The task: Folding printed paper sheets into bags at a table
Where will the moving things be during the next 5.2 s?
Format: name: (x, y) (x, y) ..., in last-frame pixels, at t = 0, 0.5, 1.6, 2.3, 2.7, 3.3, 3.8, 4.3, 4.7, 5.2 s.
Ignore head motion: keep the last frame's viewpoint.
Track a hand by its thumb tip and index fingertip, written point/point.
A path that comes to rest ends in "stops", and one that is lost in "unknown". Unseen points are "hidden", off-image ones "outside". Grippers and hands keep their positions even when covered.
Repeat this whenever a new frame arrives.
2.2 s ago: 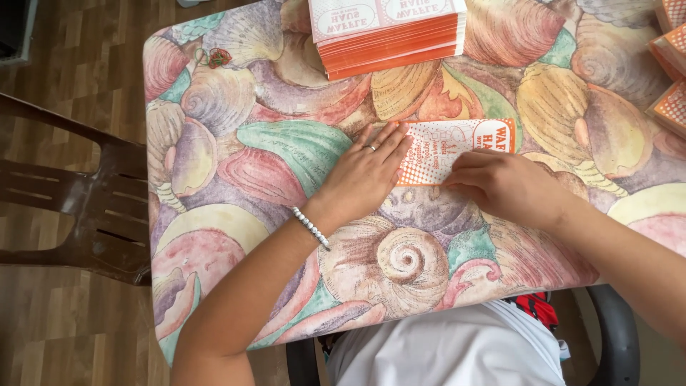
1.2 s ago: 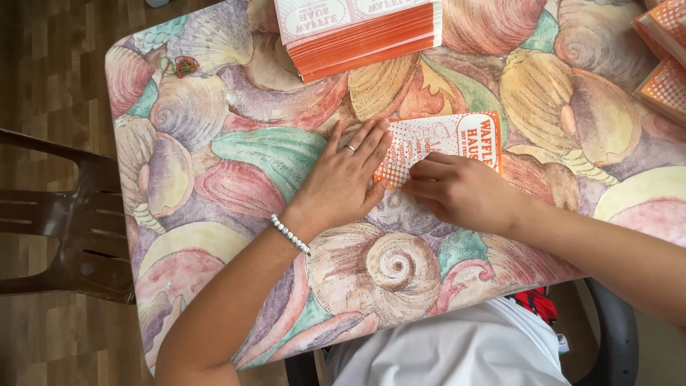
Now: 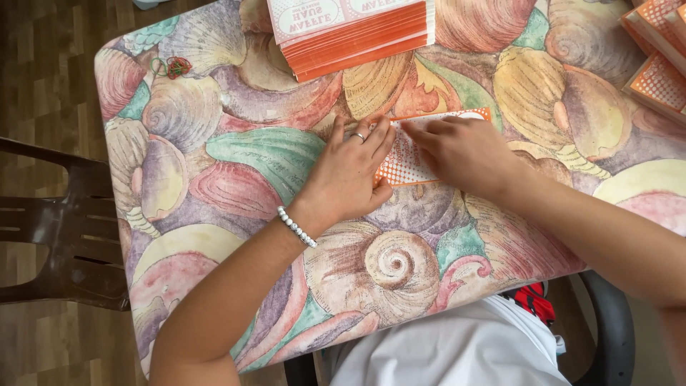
folded orange and white paper bag: (429, 148) (426, 148) (429, 148) (465, 153) (431, 115) (674, 48) (629, 84) stops
white printed paper sheets: (345, 13) (345, 13) (345, 13) (345, 13) (345, 13) (345, 13) (345, 13) outside outside outside
left hand: (394, 182)/(395, 126) (389, 180)/(391, 126) (380, 162)/(381, 134) (412, 124)/(411, 119) (363, 91)/(361, 100) (332, 26)/(327, 27) (310, 36)/(314, 26) (309, 18)/(312, 15) (299, 16)/outside (298, 28)/(295, 29)
right hand: (417, 147)/(402, 125) (499, 116)/(509, 137) (471, 129)/(452, 116) (430, 114)/(433, 90) (582, 32)/(597, 43) outside (420, 5)/outside (330, 19)/(322, 22) (322, 9)/(326, 13) outside

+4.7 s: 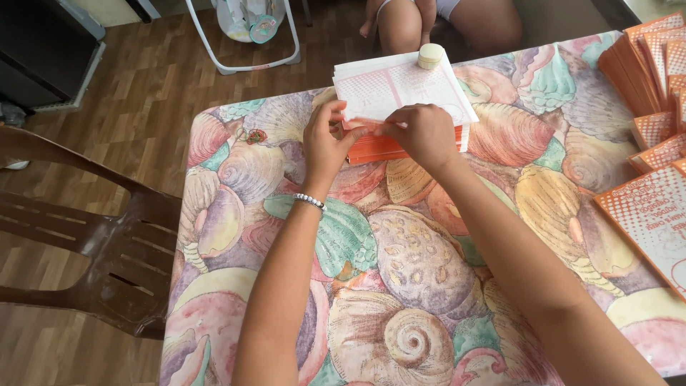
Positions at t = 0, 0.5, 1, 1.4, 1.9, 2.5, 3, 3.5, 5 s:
white printed paper sheets: (401, 91) (402, 91) (401, 93) (402, 94) (400, 112) (391, 144) (422, 186) stops
left hand: (368, 128)/(344, 106) (364, 133)/(361, 133) (365, 132)/(359, 129) (369, 128)/(360, 117) (353, 124)/(352, 97) (348, 154)/(346, 135) (369, 218)/(366, 190) (352, 195)/(357, 177) (344, 206)/(353, 215)
right hand: (386, 124)/(388, 127) (391, 118)/(400, 113) (399, 117)/(400, 120) (384, 128)/(382, 123) (377, 169)/(374, 107) (421, 51)/(421, 34) (454, 186)/(468, 148) (470, 192)/(478, 175) (463, 198)/(473, 187)

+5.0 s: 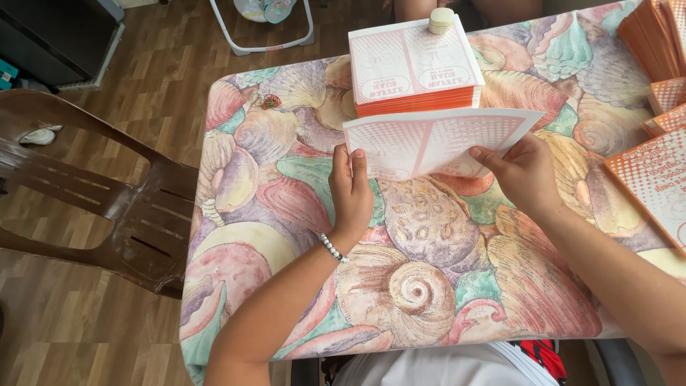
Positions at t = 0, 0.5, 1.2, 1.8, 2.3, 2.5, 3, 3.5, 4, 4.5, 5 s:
white printed paper sheets: (431, 144) (431, 140) (431, 139) (428, 149) (454, 241) (449, 234) stops
left hand: (355, 151)/(364, 161) (359, 151)/(370, 158) (363, 154)/(366, 167) (366, 158)/(364, 177) (369, 188)/(370, 177) (382, 185)/(384, 174) (386, 188)/(389, 188) stops
right hand: (472, 150)/(482, 139) (467, 153)/(474, 143) (478, 143)/(502, 103) (423, 114)/(435, 121) (433, 180)/(428, 179) (431, 183)/(427, 182) (429, 185)/(422, 178) (437, 181)/(435, 184) (437, 184)/(437, 183) (438, 184)/(436, 183) (444, 184)/(433, 186)

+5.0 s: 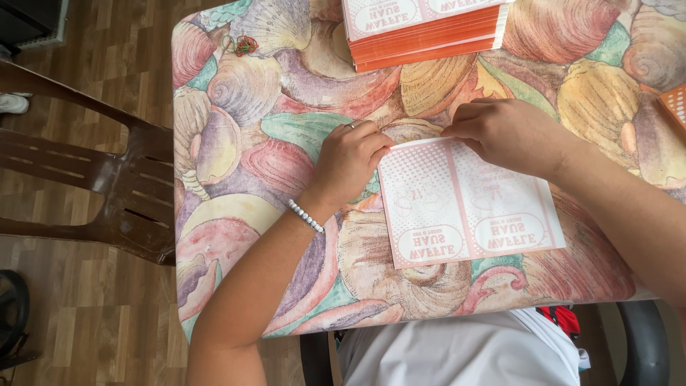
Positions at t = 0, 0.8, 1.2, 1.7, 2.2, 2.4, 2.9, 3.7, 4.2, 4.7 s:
left hand: (387, 146)/(388, 147) (389, 153)/(401, 150) (397, 151)/(398, 148) (372, 155)/(371, 158) (397, 171)/(410, 142) (398, 170)/(416, 141) (407, 167)/(423, 147) (409, 166)/(445, 136) (416, 166)/(443, 138) (394, 167)/(407, 154)
right hand: (459, 136)/(445, 139) (457, 148)/(447, 144) (457, 151)/(431, 143) (458, 151)/(425, 144) (460, 151)/(451, 145) (458, 151)/(450, 145) (484, 146)/(486, 146) (506, 136)/(512, 136) (509, 131)/(476, 127) (499, 145)/(496, 148)

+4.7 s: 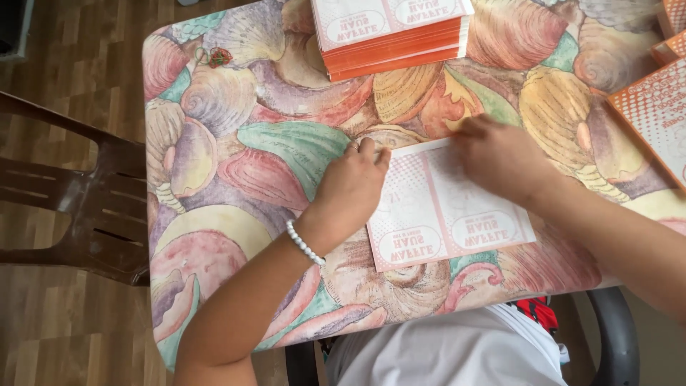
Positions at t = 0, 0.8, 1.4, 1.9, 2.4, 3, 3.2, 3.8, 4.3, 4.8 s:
white printed paper sheets: (442, 202) (441, 198) (465, 119) (422, 145) (423, 214) stops
left hand: (371, 172)/(384, 159) (446, 165)/(432, 134) (396, 147)/(382, 148) (396, 157)/(388, 158) (336, 164)/(335, 164) (351, 180)/(349, 153) (352, 178)/(352, 151) (356, 181)/(355, 150) stops
right hand: (470, 148)/(467, 151) (502, 131)/(480, 128) outside (386, 89)/(385, 101) (357, 138)/(354, 132) (363, 144)/(356, 140) (363, 146)/(359, 141) (370, 157)/(371, 158) (381, 157)/(390, 164) (376, 157)/(380, 158)

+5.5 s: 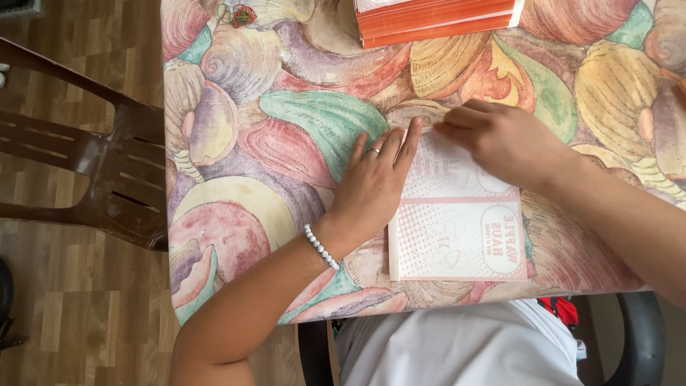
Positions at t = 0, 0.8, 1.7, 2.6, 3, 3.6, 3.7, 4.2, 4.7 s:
white printed paper sheets: (456, 200) (458, 198) (458, 202) (456, 187) (478, 136) (492, 112) (493, 112) (487, 141) (458, 150)
left hand: (391, 167)/(418, 119) (393, 153)/(418, 126) (397, 149)/(431, 128) (418, 127)/(409, 122) (419, 107)/(407, 94) (417, 120)/(428, 112) (418, 122)/(428, 116) (405, 97)/(409, 79) (425, 109)/(434, 91)
right hand: (455, 134)/(448, 138) (497, 141)/(461, 129) (529, 125)/(511, 122) (511, 120)/(531, 61) (506, 125)/(508, 111) (523, 115)/(522, 93) (524, 117)/(522, 92) (549, 109)/(541, 106) (513, 156)/(524, 47)

